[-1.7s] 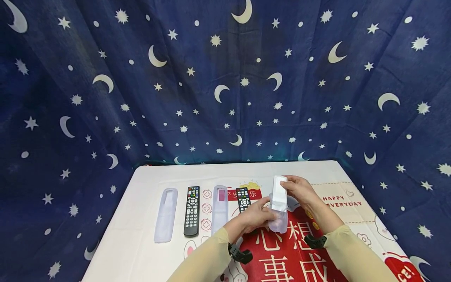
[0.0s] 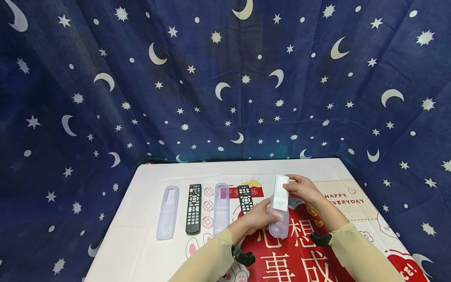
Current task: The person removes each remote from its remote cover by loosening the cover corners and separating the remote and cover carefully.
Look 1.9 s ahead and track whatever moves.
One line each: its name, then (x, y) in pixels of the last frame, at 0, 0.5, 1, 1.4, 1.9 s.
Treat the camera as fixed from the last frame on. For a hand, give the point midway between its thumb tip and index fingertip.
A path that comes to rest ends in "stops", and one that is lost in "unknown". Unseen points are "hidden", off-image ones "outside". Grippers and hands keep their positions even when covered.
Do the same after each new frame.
small white remote control: (280, 193) (293, 179) (292, 183) (294, 187) (294, 198)
short translucent remote cover: (279, 219) (278, 218) (275, 210) stops
left hand: (282, 210) (279, 214) (276, 208) (274, 204) (275, 204)
right hand: (286, 181) (302, 169) (301, 179) (302, 188) (301, 200)

